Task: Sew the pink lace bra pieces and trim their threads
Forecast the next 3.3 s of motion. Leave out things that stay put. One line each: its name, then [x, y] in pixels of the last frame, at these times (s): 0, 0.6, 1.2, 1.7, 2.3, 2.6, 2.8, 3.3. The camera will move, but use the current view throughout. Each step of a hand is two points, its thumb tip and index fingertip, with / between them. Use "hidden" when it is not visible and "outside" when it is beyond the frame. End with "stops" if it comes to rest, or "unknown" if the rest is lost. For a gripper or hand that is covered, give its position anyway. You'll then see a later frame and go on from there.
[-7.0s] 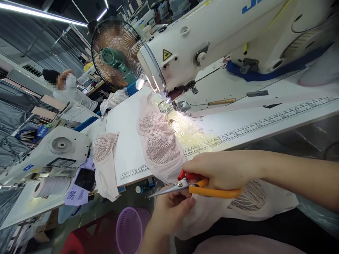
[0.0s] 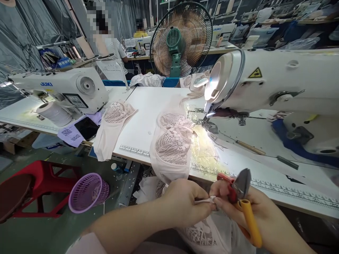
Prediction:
scissors with orange and red handles: [243, 201] [232, 196] [224, 207] [220, 215] [218, 211] [218, 213] [218, 214] [217, 215]
pink lace bra piece: [204, 231] [197, 223] [182, 218] [182, 219] [184, 220] [187, 216] [189, 217] [190, 219]
left hand: [217, 208]/[197, 214] [213, 202]/[196, 205] [208, 201]/[193, 198] [209, 204]/[197, 198] [199, 203]/[192, 206] [201, 205]/[195, 205] [197, 204]/[197, 201] [200, 207]/[193, 207]
right hand: [213, 195]/[224, 202] [227, 214]/[212, 198] unknown

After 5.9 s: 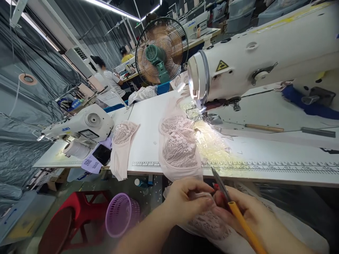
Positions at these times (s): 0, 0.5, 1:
scissors with orange and red handles: [231, 203] [239, 214] [247, 215]
left hand: [215, 203]/[214, 197] [204, 201]/[203, 198] [203, 204]/[205, 206]
right hand: [207, 207]/[220, 211] [212, 210]/[225, 210] [219, 215]/[227, 210]

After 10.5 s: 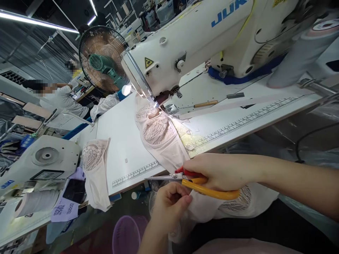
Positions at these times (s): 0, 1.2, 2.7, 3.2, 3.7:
scissors with orange and red handles: [188, 181] [224, 208] hidden [224, 227] [220, 207]
pink lace bra piece: [215, 205] [201, 206] [218, 204] [207, 212] [203, 220]
left hand: [193, 196]/[185, 201] [198, 195]/[193, 203] [180, 206]/[185, 206] [206, 218]/[203, 222] [185, 208]/[189, 212]
right hand: [198, 187]/[202, 182] [239, 232]/[240, 225] unknown

